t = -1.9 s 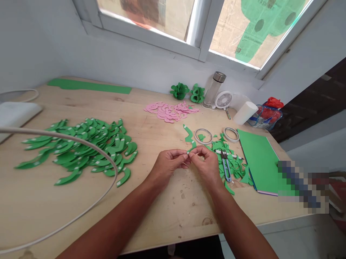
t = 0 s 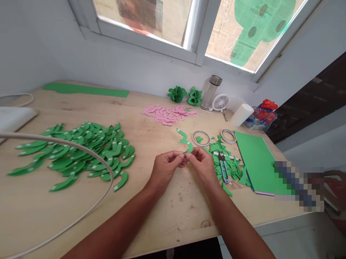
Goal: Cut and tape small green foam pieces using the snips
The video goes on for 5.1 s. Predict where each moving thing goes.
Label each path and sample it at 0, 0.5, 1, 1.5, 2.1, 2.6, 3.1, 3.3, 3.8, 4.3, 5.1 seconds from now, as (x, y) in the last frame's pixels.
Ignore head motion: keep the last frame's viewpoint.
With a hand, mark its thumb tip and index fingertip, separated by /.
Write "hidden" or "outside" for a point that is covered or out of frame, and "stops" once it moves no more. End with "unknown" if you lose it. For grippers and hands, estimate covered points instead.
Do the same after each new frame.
curved green foam piece: (185, 142) (187, 142) (186, 147) (176, 148) (185, 157) (182, 158) (180, 161) (182, 162) (183, 158) (185, 166) (184, 158)
blue-handled snips: (223, 167) (223, 167) (223, 167) (223, 167) (223, 167) (223, 167) (223, 167) (223, 167) (224, 169) (226, 168) (189, 164)
left hand: (187, 156)/(188, 159) (189, 158)/(188, 161) (183, 152)/(180, 145) (181, 150)/(180, 147) (184, 161)/(186, 151) (183, 156)/(186, 151) (185, 155)/(183, 154) (187, 157)/(185, 156) (186, 160)/(186, 157) (192, 163)/(191, 162) (189, 157)/(191, 156)
right hand: (188, 154)/(189, 154) (190, 153)/(191, 158) (191, 154)/(189, 158) (183, 159)/(183, 162) (189, 154)/(187, 158) (185, 155)/(183, 158) (197, 153)/(194, 153) (226, 150)/(223, 150) (224, 161)/(226, 166) (227, 159)/(227, 163) (189, 156)/(191, 159)

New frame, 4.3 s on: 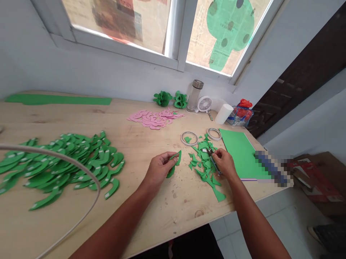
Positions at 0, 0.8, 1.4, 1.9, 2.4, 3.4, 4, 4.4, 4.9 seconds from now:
blue-handled snips: (214, 161) (179, 162) (178, 163) stops
right hand: (214, 154)/(214, 157) (178, 155)/(180, 157) (184, 156)/(182, 153) (184, 156)/(180, 153) (184, 157)/(180, 157) (185, 155)/(182, 156) (187, 155)/(182, 154) (185, 157)/(180, 155) (185, 157)/(181, 157)

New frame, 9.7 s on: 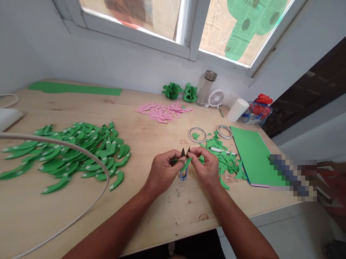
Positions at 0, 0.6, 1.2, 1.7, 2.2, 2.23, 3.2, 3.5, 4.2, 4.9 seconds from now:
right hand: (190, 154)/(189, 155) (191, 155)/(190, 156) (193, 156)/(191, 158) (192, 154)/(190, 157) (192, 157)/(190, 160) (192, 157)/(190, 160) (192, 155)/(188, 157) (192, 155)/(189, 158) (192, 156)/(193, 145) (188, 156)/(188, 149)

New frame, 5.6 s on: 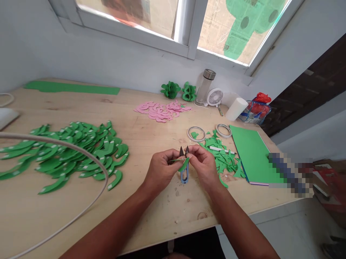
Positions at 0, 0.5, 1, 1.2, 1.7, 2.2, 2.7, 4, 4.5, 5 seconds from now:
right hand: (186, 155)/(185, 152) (187, 154)/(186, 153) (186, 155)/(185, 151) (187, 153)/(185, 151) (187, 154)/(186, 153) (194, 150)/(189, 148) (191, 155)/(188, 155) (190, 157)/(189, 160) (197, 151)/(195, 150) (189, 152)/(191, 142)

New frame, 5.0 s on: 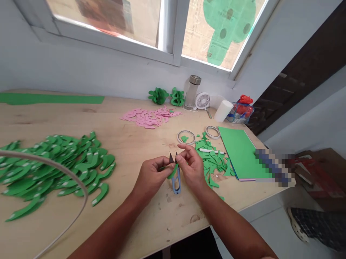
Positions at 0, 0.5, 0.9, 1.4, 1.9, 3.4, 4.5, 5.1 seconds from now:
curved green foam piece: (172, 170) (171, 167) (161, 162) (163, 162) (161, 162) (164, 169) (153, 159) (155, 159)
blue-handled snips: (175, 174) (188, 168) (194, 171) (194, 171) (194, 171) (194, 171) (193, 163) (198, 156)
thin white tape roll: (186, 137) (186, 137) (186, 137) (186, 137) (186, 138) (175, 170) (165, 152) (167, 151)
left hand: (177, 165)/(171, 175) (178, 163)/(178, 159) (172, 156)/(172, 154) (173, 158)/(173, 155) (170, 157)/(172, 154) (171, 161)/(178, 155) (161, 152)/(161, 150) (162, 152)/(162, 150)
right hand: (178, 157)/(179, 146) (191, 151)/(193, 141) (196, 151)/(196, 143) (215, 145)/(213, 139) (199, 143)/(194, 135) (171, 151)/(160, 142) (193, 171)/(194, 153) (197, 163)/(198, 145)

